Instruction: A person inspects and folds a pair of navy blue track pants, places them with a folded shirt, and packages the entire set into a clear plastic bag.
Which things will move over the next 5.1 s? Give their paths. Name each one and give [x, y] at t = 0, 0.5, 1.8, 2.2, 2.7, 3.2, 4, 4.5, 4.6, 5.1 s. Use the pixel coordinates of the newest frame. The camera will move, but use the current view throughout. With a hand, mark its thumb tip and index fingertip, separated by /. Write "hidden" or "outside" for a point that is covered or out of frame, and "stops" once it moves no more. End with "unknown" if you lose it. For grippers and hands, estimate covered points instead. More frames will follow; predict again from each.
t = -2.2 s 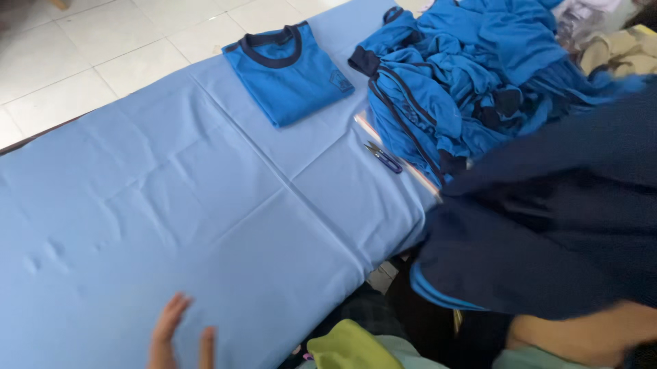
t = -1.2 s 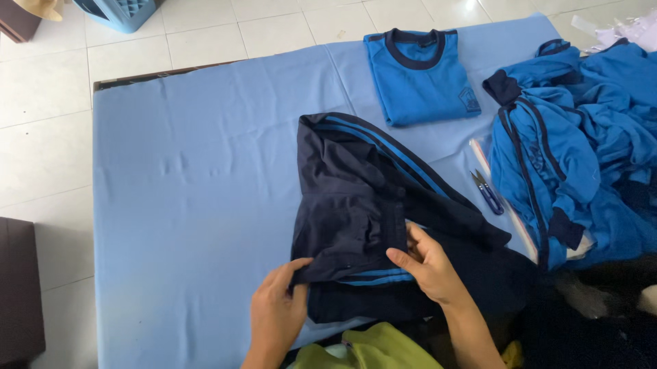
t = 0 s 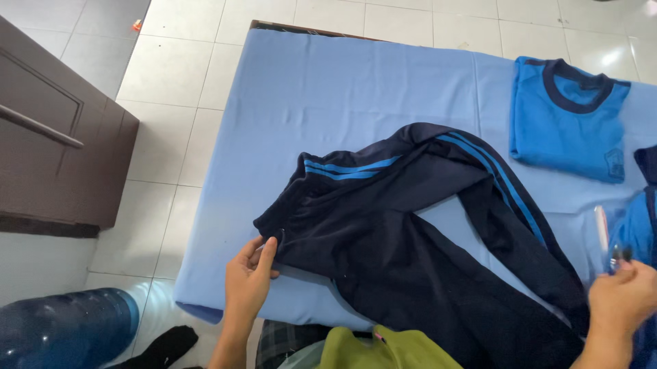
navy track pants with blue stripes: [411, 220] [402, 227] [412, 270] [408, 266] [411, 267] [419, 263] [424, 266] [421, 262] [430, 264] [434, 261]
thread snips with blue handle: [619, 260] [575, 254] [377, 217] [354, 219] [355, 220] [370, 214] [367, 207] [377, 210] [380, 211] [407, 223]
left hand: [273, 246]/[265, 241] [264, 233]/[275, 220] [316, 224]/[303, 208] [320, 221]/[320, 210] [321, 212]/[320, 219] [263, 233]/[253, 245] [307, 262]/[290, 231] [293, 250]/[291, 258] [296, 244]/[273, 222] [303, 228]/[322, 232]
right hand: [626, 275]/[624, 271] [546, 247]/[561, 243] [361, 225]/[362, 218] [333, 222]/[334, 216] [335, 223]/[336, 218] [353, 210]/[346, 214] [352, 213]/[349, 214] [360, 214]/[360, 218] [362, 221]/[363, 221] [388, 245]/[386, 241]

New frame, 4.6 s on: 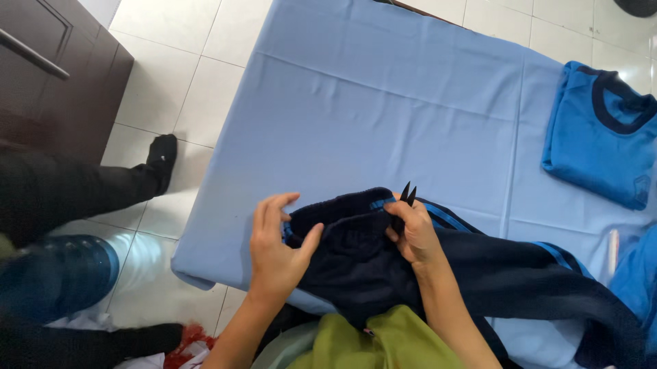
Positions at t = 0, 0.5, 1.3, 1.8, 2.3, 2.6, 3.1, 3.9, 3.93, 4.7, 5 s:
navy track pants with blue stripes: [452, 266] [461, 266] [464, 266] [466, 267] [469, 271] [478, 268] [389, 237] [429, 201] [431, 193] [407, 184] [401, 182]
thread snips with blue handle: [404, 203] [433, 220] [428, 235] [434, 225] [434, 226] [429, 228] [627, 316] [588, 321] [579, 306] [523, 244] [551, 252]
left hand: [317, 230]/[296, 203] [325, 212]/[344, 219] [323, 212]/[337, 226] [330, 246]/[324, 247] [316, 242]/[324, 256] [329, 251]/[332, 246] [245, 161]/[264, 162] [436, 214]/[457, 191] [439, 223]/[454, 204] [431, 232]/[428, 228] [434, 231]/[430, 227]
right hand: [384, 211]/[384, 211] [408, 240]/[408, 235] [402, 265]/[403, 236] [400, 261]/[405, 240] [397, 260]/[420, 250] [402, 237]/[399, 237] [571, 311]/[613, 281] [550, 304]/[555, 301] [540, 292]/[548, 285] [494, 236]/[501, 230] [530, 242]/[526, 248]

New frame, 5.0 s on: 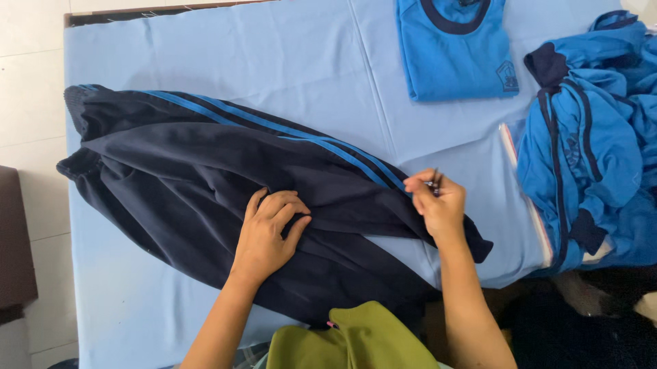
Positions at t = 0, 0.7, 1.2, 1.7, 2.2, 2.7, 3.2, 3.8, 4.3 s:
navy track pants with blue stripes: [262, 190] [266, 191] [257, 182] [254, 175] [243, 175] [240, 176] [241, 171] [232, 178] [229, 176]
thread snips with blue handle: [433, 186] [542, 316] [500, 190] [366, 243] [357, 235] [364, 238] [370, 231] [351, 254] [341, 271]
left hand: [311, 223]/[308, 220] [344, 264]/[340, 238] [230, 156]/[234, 155] [273, 218]/[264, 196] [316, 282]/[291, 269] [316, 282]/[300, 262] outside [302, 279]/[315, 260] [318, 286]/[319, 274]
right hand: [414, 184]/[412, 192] [512, 300]/[533, 337] [478, 182]/[489, 180] [338, 248]/[348, 233] [339, 237]/[362, 252] [343, 238]/[357, 255] [350, 233]/[367, 250] [316, 276]/[328, 248] [312, 273]/[319, 259]

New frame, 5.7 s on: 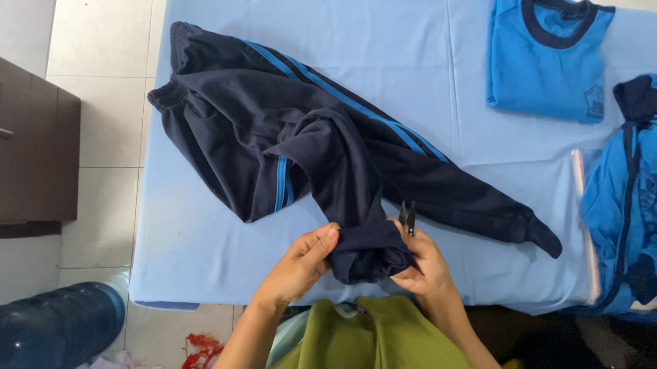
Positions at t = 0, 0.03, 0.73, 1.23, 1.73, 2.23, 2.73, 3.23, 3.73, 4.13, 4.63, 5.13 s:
thread snips with blue handle: [409, 219] [407, 219] [424, 234] [399, 244] [394, 236] [381, 247] [379, 247] [421, 247] [389, 274] [382, 267] [403, 244] [378, 245]
left hand: [336, 237]/[336, 256] [333, 235]/[339, 254] [339, 237]/[348, 244] [346, 239]/[345, 236] [370, 263]/[369, 246] [347, 241]/[349, 245] [354, 247]/[356, 253] [318, 231]/[321, 237] [320, 234]/[324, 234] [322, 235]/[324, 238] [324, 237]/[327, 239] [349, 254]/[350, 254]
right hand: [398, 235]/[399, 248] [398, 234]/[398, 248] [395, 228]/[391, 228] [369, 251]/[370, 260] [368, 237]/[372, 251] [370, 261]/[371, 262] [376, 262]/[387, 259] [396, 252]/[416, 263] [358, 262]/[349, 263] [346, 268]/[348, 274] [371, 251]/[376, 262] [353, 242]/[357, 257]

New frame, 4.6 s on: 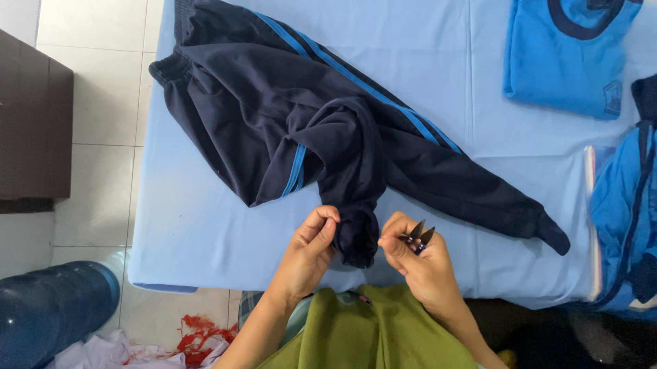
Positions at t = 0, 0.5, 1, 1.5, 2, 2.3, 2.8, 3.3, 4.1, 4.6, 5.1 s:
navy track pants with blue stripes: [320, 118] [323, 117] [324, 116] [320, 116] [321, 117] [321, 117] [321, 117] [318, 116] [319, 117] [320, 125] [327, 130]
thread snips with blue handle: [418, 238] [394, 237] [398, 230] [381, 248] [403, 262] [345, 260] [335, 251] [348, 245] [335, 241] [574, 235] [580, 240]
left hand: [334, 227]/[337, 229] [360, 246]/[361, 246] [347, 243]/[350, 243] [338, 253]/[343, 253] [313, 244]/[316, 255] [306, 249]/[310, 260] [292, 251]/[298, 258] [319, 252]/[322, 253] [314, 272]/[320, 275] unknown
right hand: [385, 243]/[388, 255] [369, 234]/[370, 249] [371, 228]/[371, 242] [348, 246]/[352, 257] [362, 266]/[369, 260] [341, 274]/[344, 260] [332, 261]/[339, 257] [343, 258]/[339, 251] [336, 254]/[341, 249] [559, 221]/[555, 226] [556, 243]/[559, 241]

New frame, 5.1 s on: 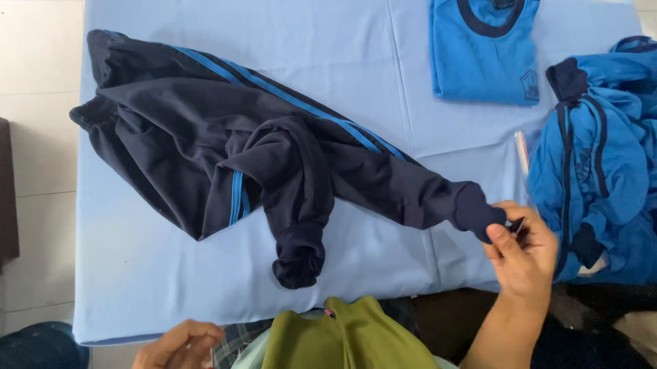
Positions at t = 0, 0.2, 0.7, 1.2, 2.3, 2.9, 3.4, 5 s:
navy track pants with blue stripes: [267, 154] [268, 150] [267, 148] [258, 147] [256, 150] [254, 149] [252, 150] [232, 152]
thread snips with blue handle: [515, 227] [486, 223] [453, 225] [393, 243] [393, 239] [376, 227] [384, 231] [397, 265]
left hand: [221, 335]/[227, 342] [281, 296]/[291, 294] [372, 235]/[371, 217] [352, 250]/[354, 244] [305, 244]/[317, 255] [301, 244]/[321, 243] [311, 237]/[312, 234] [343, 341]/[335, 309]
right hand: [495, 232]/[499, 230] [460, 221]/[468, 225] [421, 218]/[425, 217] [353, 256]/[369, 231] [373, 244]/[377, 258] [366, 240]/[351, 242] [377, 242]/[357, 234] [377, 306]/[388, 283]

